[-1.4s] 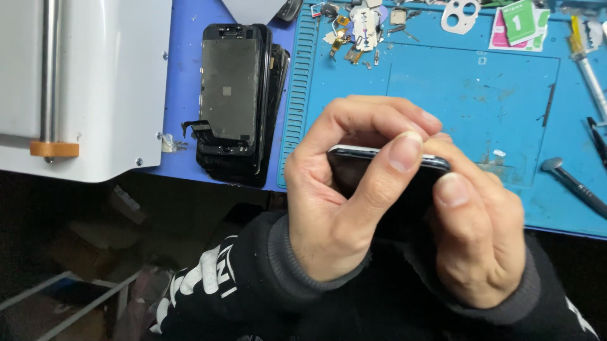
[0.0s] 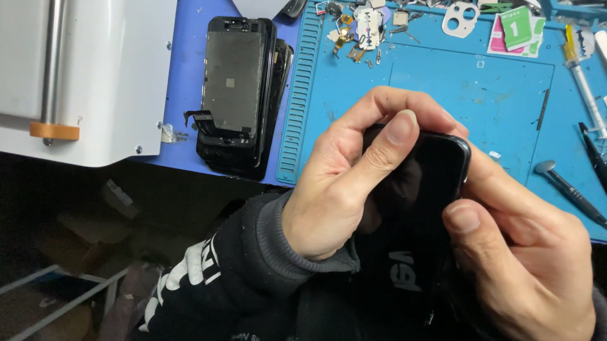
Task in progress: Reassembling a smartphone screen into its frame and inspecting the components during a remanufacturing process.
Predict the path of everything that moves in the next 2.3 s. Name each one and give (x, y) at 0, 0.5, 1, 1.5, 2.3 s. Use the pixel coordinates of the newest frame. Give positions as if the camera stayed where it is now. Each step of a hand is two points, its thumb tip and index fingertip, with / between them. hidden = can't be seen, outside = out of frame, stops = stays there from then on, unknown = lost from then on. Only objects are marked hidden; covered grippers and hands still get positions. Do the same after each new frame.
black smartphone: (408, 213) (410, 211) (407, 159) (405, 162) (402, 206)
left hand: (400, 129)/(423, 146) (385, 121)/(418, 139) (440, 169)/(425, 145) (442, 163)/(432, 146) (462, 216)/(446, 195)
right hand: (453, 209)/(450, 140) (460, 192)/(444, 135) (468, 168)/(425, 156) (466, 170)/(425, 150) (445, 209)/(439, 174)

